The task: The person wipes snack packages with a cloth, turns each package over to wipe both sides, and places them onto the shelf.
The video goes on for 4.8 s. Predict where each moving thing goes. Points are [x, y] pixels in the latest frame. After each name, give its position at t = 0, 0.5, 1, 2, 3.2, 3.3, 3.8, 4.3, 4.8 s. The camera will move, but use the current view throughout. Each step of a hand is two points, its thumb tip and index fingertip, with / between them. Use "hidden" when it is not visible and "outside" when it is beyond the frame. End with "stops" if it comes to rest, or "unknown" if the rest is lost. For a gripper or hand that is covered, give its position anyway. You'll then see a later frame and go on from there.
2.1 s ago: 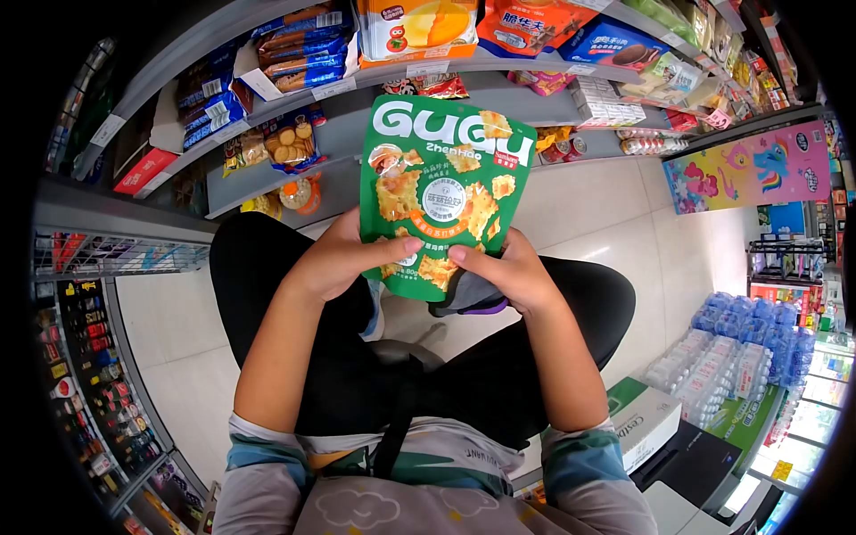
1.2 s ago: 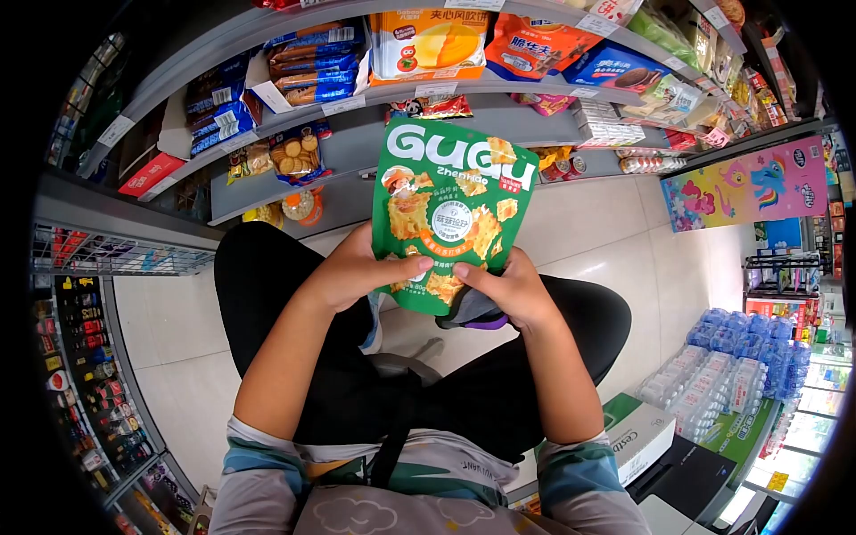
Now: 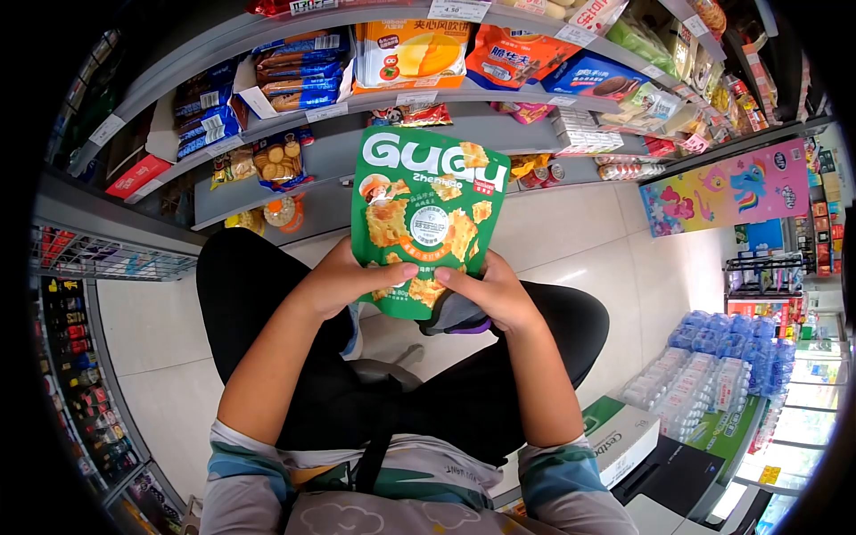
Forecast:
green GuGu cracker pouch: [428, 225] [406, 208] [421, 218] [439, 262] [411, 262] [404, 258] [372, 277] [405, 295] [424, 286]
purple and gray cloth: [457, 317] [475, 329] [491, 279] [497, 297] [478, 221] [468, 207] [425, 221] [465, 244] [486, 241]
left hand: [413, 274]/[412, 233] [399, 252]/[398, 219] [408, 264]/[408, 230] [408, 246]/[422, 245] [368, 211]/[386, 211] [363, 211]/[383, 212] [365, 209]/[373, 204] [394, 219]/[400, 220] [426, 242]/[424, 229]
right hand: [440, 274]/[437, 247] [453, 307]/[472, 310] [502, 225]/[463, 216] [494, 223]/[482, 210] [466, 232]/[471, 214] [436, 245]/[449, 211] [384, 280]/[384, 235] [400, 268]/[409, 224] [446, 232]/[457, 203]

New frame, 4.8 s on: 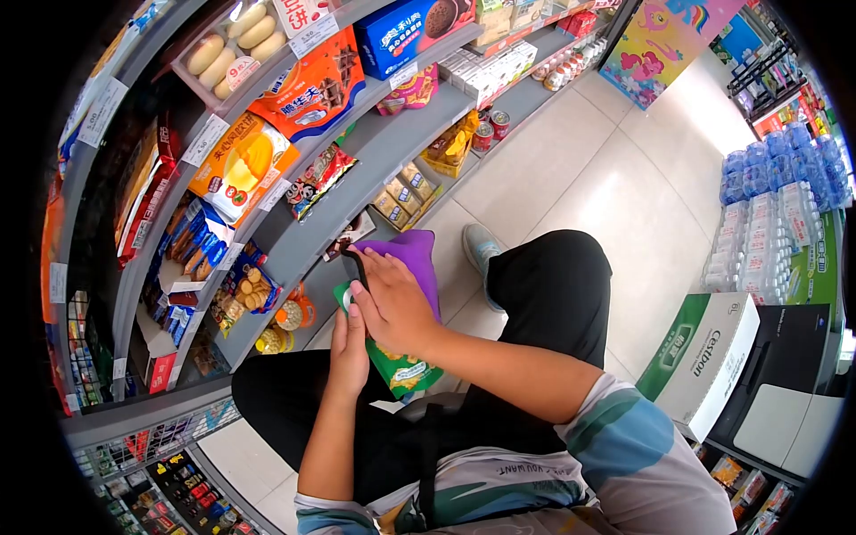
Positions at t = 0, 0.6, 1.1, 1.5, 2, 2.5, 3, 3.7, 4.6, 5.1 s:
green GuGu cracker pouch: [381, 337] [357, 334] [309, 316] [268, 299] [288, 303] [325, 295] [318, 289] [333, 287] [325, 292] [275, 282]
purple and gray cloth: [405, 267] [383, 256] [336, 276] [328, 268] [301, 260] [335, 233] [362, 246] [358, 333] [391, 307] [377, 337]
left hand: [351, 306]/[359, 286] [300, 305]/[316, 294] [301, 307]/[321, 285] [272, 305]/[295, 279] [254, 310]/[266, 279] [281, 305]/[300, 278] [268, 307]/[284, 280] [287, 300]/[304, 280] [268, 312]/[284, 286] [223, 333]/[226, 298]
right hand: [358, 289]/[359, 253] [356, 292]/[355, 254] [342, 346]/[320, 311] [341, 356]/[313, 326] [342, 306]/[327, 271] [349, 265]/[341, 255] [368, 263]/[366, 275] [350, 298]/[349, 326] [386, 258]/[380, 277] [375, 265]/[363, 281]

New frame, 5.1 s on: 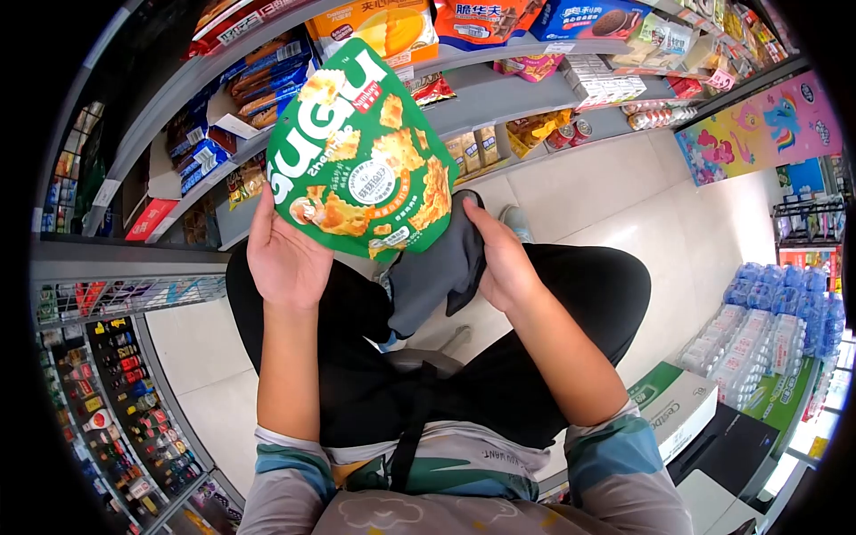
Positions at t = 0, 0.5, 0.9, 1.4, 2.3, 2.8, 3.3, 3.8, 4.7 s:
green GuGu cracker pouch: [364, 163] [395, 166] [403, 170] [436, 133] [514, 134] [556, 176] [537, 181] [498, 231] [457, 283]
purple and gray cloth: [436, 270] [491, 230] [507, 243] [602, 175] [532, 289] [525, 309] [505, 310] [566, 347] [545, 385]
left hand: [267, 194]/[295, 155] [274, 189]/[309, 145] [319, 201]/[335, 147] [364, 150]/[382, 110] [439, 127]/[476, 103] [497, 147]/[529, 126] [462, 160]/[493, 141] [431, 169]/[506, 162] [441, 232]/[530, 251]
right hand: [474, 197]/[444, 208] [521, 186]/[488, 173] [545, 194]/[504, 171] [595, 197]/[562, 152] [608, 270]/[588, 232] [590, 288]/[596, 242] [549, 297]/[610, 255] [499, 317]/[583, 300] [567, 385]/[611, 356]

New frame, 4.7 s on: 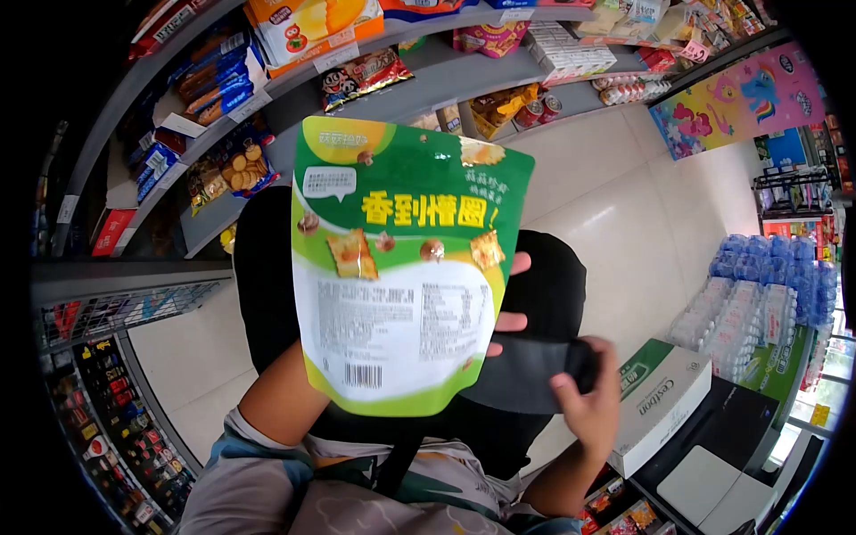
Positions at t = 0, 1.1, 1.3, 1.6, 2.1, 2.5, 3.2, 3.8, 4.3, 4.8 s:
purple and gray cloth: [524, 374] [488, 366] [433, 375] [416, 326] [437, 287] [469, 299] [420, 343] [430, 343] [503, 290] [604, 315]
right hand: [549, 373]/[596, 338] [436, 464]/[433, 410] [391, 484]/[355, 432] [373, 455]/[347, 381] [473, 376]/[469, 310] [506, 410]/[503, 346] [413, 485]/[385, 447] [383, 477]/[354, 418] [474, 351]/[493, 276] [681, 337]/[691, 304]

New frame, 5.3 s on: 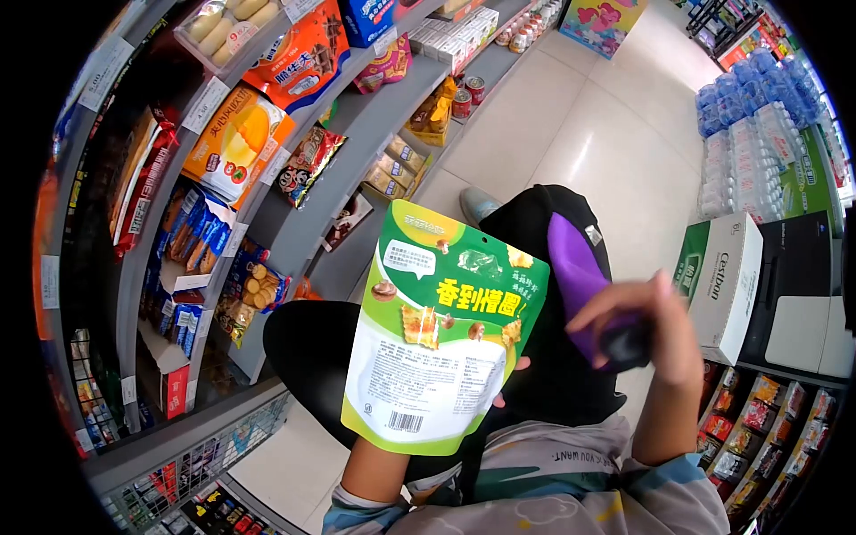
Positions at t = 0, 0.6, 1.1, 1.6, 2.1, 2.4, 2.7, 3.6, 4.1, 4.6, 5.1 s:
green GuGu cracker pouch: [441, 329] [436, 329] [437, 248] [413, 148] [389, 134] [387, 131] [379, 127] [360, 123] [354, 120] [353, 115] [348, 106]
purple and gray cloth: [588, 294] [574, 323] [532, 347] [497, 217] [457, 179] [448, 171] [447, 150] [444, 148] [442, 145] [446, 155] [432, 107]
left hand: [418, 311]/[501, 328] [370, 317]/[456, 300] [449, 285]/[381, 208] [367, 157]/[352, 153] [348, 133]/[356, 131] [340, 128]/[348, 131] [339, 122]/[351, 125] [316, 130]/[319, 125] [315, 123]/[319, 117] [330, 115]/[324, 113] [329, 119]/[322, 114]
right hand: [648, 285]/[590, 315] [504, 384]/[501, 363] [464, 303]/[460, 269] [440, 152]/[444, 163] [415, 121]/[414, 128] [412, 116]/[416, 121] [417, 99]/[428, 90] [406, 96]/[415, 97] [403, 90]/[413, 96] [400, 103]/[410, 108] [403, 62]/[418, 51]

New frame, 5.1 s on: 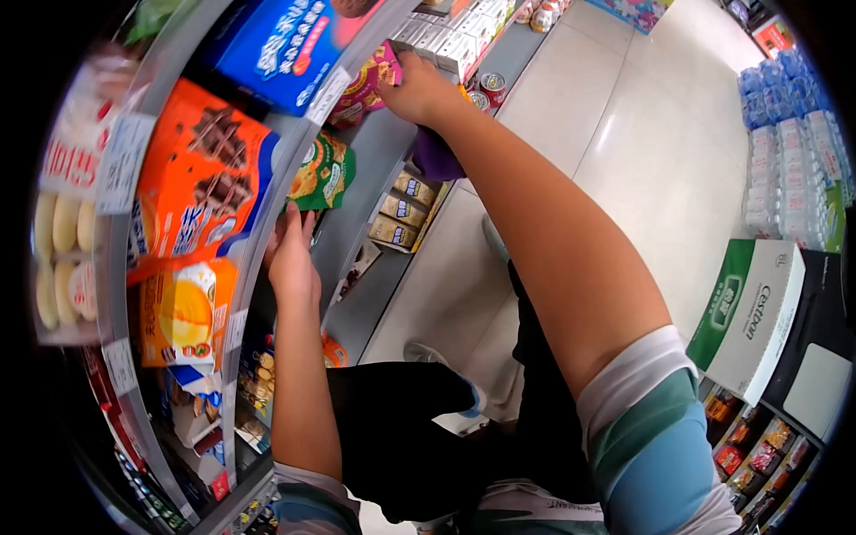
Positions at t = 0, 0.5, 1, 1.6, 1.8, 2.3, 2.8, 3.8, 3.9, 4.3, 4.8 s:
purple and gray cloth: [436, 152] [423, 141] [432, 141] [483, 154] [511, 171] [601, 289] [549, 466] [558, 457] [566, 460] [601, 337] [592, 352]
pink GuGu cracker pouch: [366, 84] [359, 79] [368, 84] [402, 84] [428, 89] [484, 241] [460, 481] [397, 454] [389, 449] [392, 428] [421, 431]
left hand: [293, 206]/[285, 192] [305, 201]/[297, 186] [298, 196]/[299, 189] [290, 190]/[291, 182] [295, 196]/[292, 186] [419, 313]/[408, 272] [474, 466]/[462, 407] [423, 440]/[412, 393] [418, 436]/[408, 391] [408, 420]/[406, 379] [424, 426]/[424, 379]
right hand: [385, 92]/[407, 63] [384, 63]/[400, 44] [387, 60]/[393, 53] [435, 56]/[440, 54] [466, 65]/[469, 67] [543, 176]/[538, 174] [559, 400]/[548, 378] [606, 385]/[582, 365] [654, 385]/[625, 379] [716, 303]/[697, 318] [695, 301]/[672, 321]

